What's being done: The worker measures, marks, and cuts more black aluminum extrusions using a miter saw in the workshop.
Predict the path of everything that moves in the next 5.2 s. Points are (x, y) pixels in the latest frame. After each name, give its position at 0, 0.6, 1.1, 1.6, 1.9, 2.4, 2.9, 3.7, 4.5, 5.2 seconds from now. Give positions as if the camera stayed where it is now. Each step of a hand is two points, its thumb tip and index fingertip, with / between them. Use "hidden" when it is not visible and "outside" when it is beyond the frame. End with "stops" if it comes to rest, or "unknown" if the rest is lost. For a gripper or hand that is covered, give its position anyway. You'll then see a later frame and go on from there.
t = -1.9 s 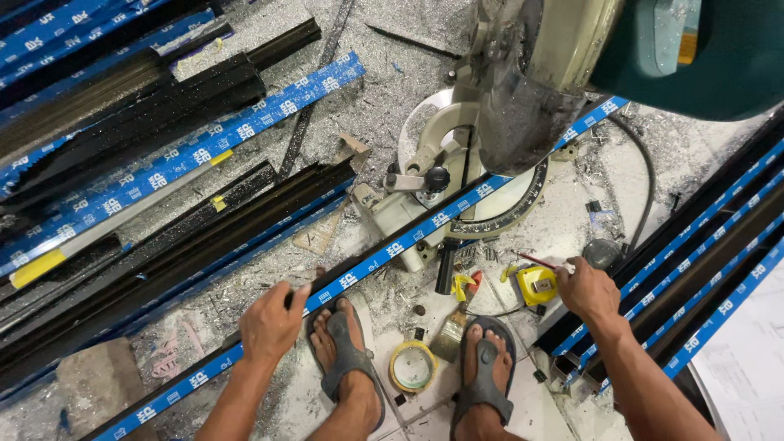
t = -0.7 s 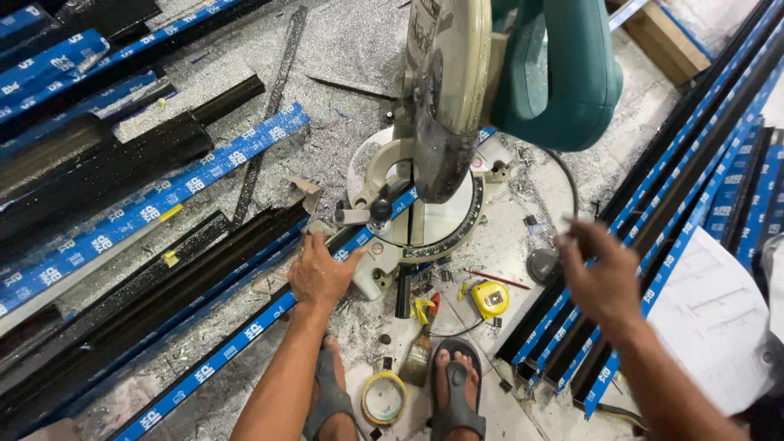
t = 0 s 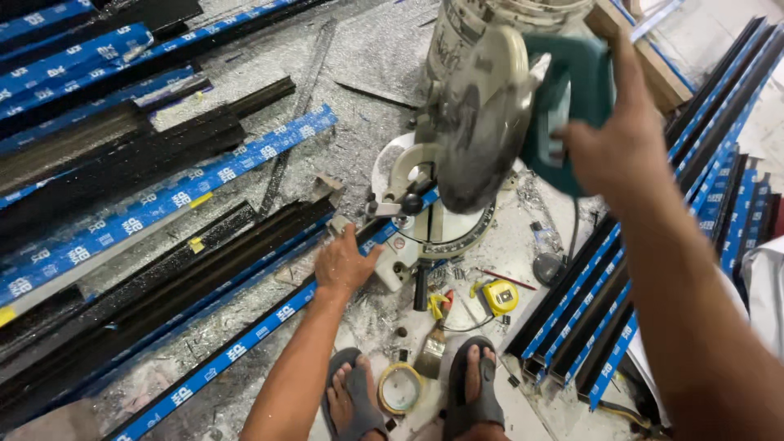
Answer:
Makita miter saw: (502, 123) (465, 156) (466, 155) (469, 162) (492, 143) (501, 102) (501, 102) (501, 102) (499, 119) (473, 167)
long black aluminum extrusion with blue film: (270, 321) (266, 327) (261, 328) (285, 310) (300, 298) (290, 307) (283, 312) (285, 309) (276, 319) (264, 325)
right hand: (563, 129)/(628, 23) (502, 224)/(562, 169) (497, 231)/(555, 181) (506, 229)/(569, 176) (541, 172)/(606, 93) (499, 147)/(478, 113) (408, 234)/(417, 228) (397, 215)/(415, 206) (563, 102)/(614, 12) (502, 219)/(557, 163)

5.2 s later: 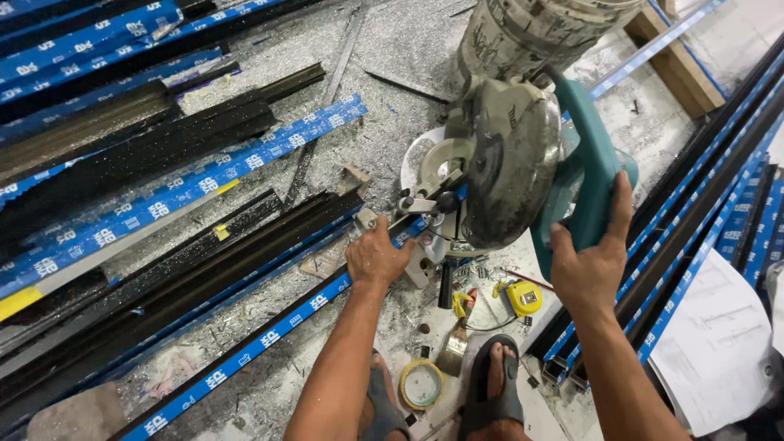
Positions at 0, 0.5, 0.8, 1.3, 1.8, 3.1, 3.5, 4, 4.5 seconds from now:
Makita miter saw: (521, 165) (519, 166) (521, 173) (531, 172) (531, 171) (518, 175) (517, 180) (506, 179) (558, 124)
long black aluminum extrusion with blue film: (294, 316) (297, 314) (309, 307) (327, 294) (328, 294) (328, 295) (325, 297) (316, 302) (311, 305)
right hand: (558, 222)/(628, 167) (557, 228)/(626, 175) (562, 229)/(630, 177) (551, 234)/(617, 183) (553, 237)/(616, 187) (528, 252)/(578, 221) (524, 256)/(573, 228) (514, 260)/(559, 238) (629, 104)/(722, 7)

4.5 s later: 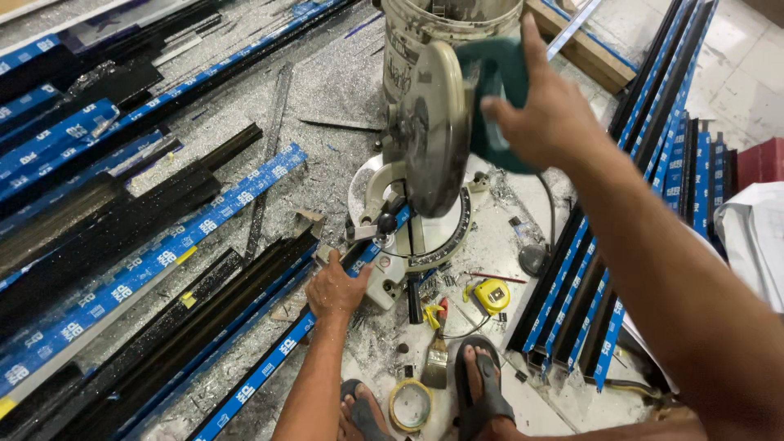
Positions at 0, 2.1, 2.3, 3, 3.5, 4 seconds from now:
Makita miter saw: (443, 132) (449, 108) stops
long black aluminum extrusion with blue film: (282, 348) hidden (321, 296) (298, 324) (278, 359) (286, 384)
shorter black aluminum extrusion with blue film: (566, 32) (655, 186) (651, 182) (614, 237) stops
right hand: (485, 105)/(528, 13) (590, 298)/(590, 296) (581, 287)/(591, 291) (385, 247)/(389, 202) (379, 261)/(392, 267) (359, 316)/(357, 288)

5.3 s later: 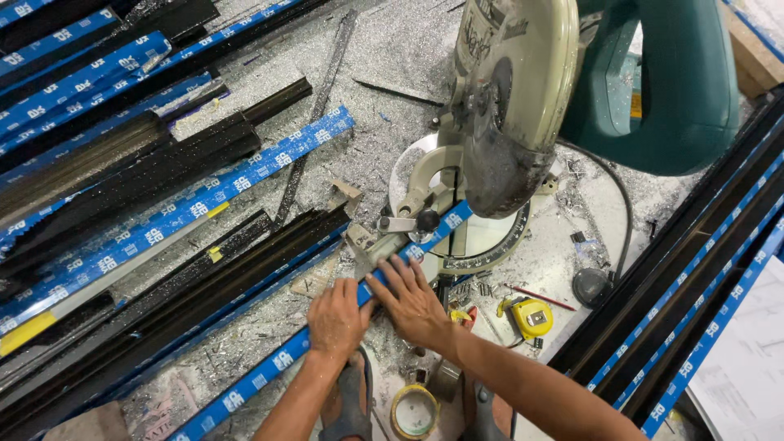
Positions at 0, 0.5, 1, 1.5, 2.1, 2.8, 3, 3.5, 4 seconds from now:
long black aluminum extrusion with blue film: (292, 349) (297, 332) (298, 328) (296, 326) (300, 328) (303, 330) (308, 324) (306, 326) (302, 333)
left hand: (376, 302)/(356, 289) (388, 280)/(370, 256) (395, 272)/(371, 256) (396, 273)/(370, 255) (397, 273)/(371, 256) (396, 275)/(372, 253) (393, 273)/(368, 250) (393, 272)/(369, 251) (400, 276)/(371, 253)
right hand: (381, 302)/(365, 276) (391, 285)/(408, 251) (399, 283)/(409, 250) (400, 285)/(408, 251) (421, 262)/(438, 207) (427, 233)/(436, 226) (414, 231)/(434, 226) (420, 236)/(428, 219) (421, 203)/(425, 169)

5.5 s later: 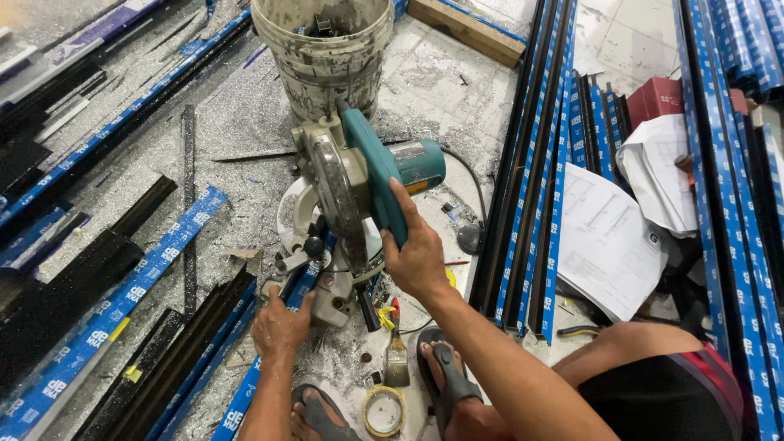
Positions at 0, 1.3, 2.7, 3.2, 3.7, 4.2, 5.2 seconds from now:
Makita miter saw: (349, 190) (352, 194) (351, 200) (346, 203) (340, 177) (326, 145) (346, 134)
long black aluminum extrusion with blue film: (251, 382) (251, 379) (247, 390) (246, 393) (237, 404) (240, 402) (242, 395)
right hand: (383, 236)/(392, 183) (386, 236)/(398, 187) (387, 257)/(398, 220) (384, 268)/(396, 239) (369, 188)/(378, 118) (348, 110)/(335, 16) (366, 236)/(376, 213)

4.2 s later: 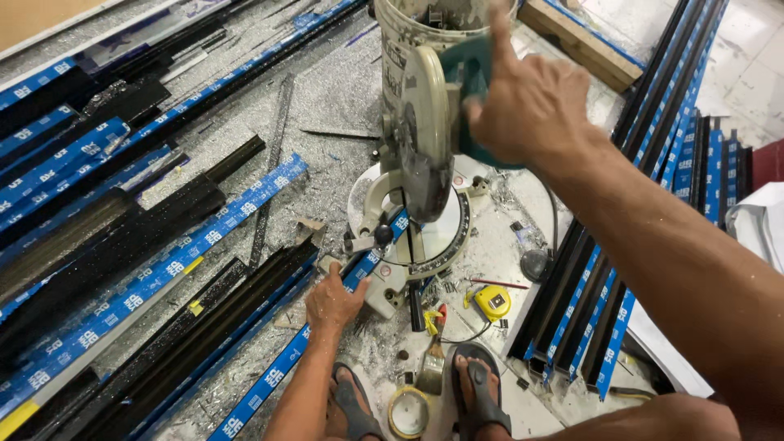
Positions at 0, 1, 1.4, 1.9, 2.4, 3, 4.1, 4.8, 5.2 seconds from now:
Makita miter saw: (431, 135) (442, 127) (442, 127) (428, 127) (423, 162) (418, 191) (424, 175) (430, 133) (429, 140)
long black aluminum extrusion with blue film: (284, 361) (288, 355) (295, 348) (289, 356) (280, 368) (276, 371) (279, 366) (283, 363) (284, 362)
right hand: (473, 104)/(490, 3) (430, 233)/(445, 212) (586, 139)/(613, 129) (460, 78)/outside (467, 165)/(483, 87) (457, 244)/(481, 188) (462, 203)/(507, 124) (464, 95)/(490, 3) (499, 98)/(492, 14)

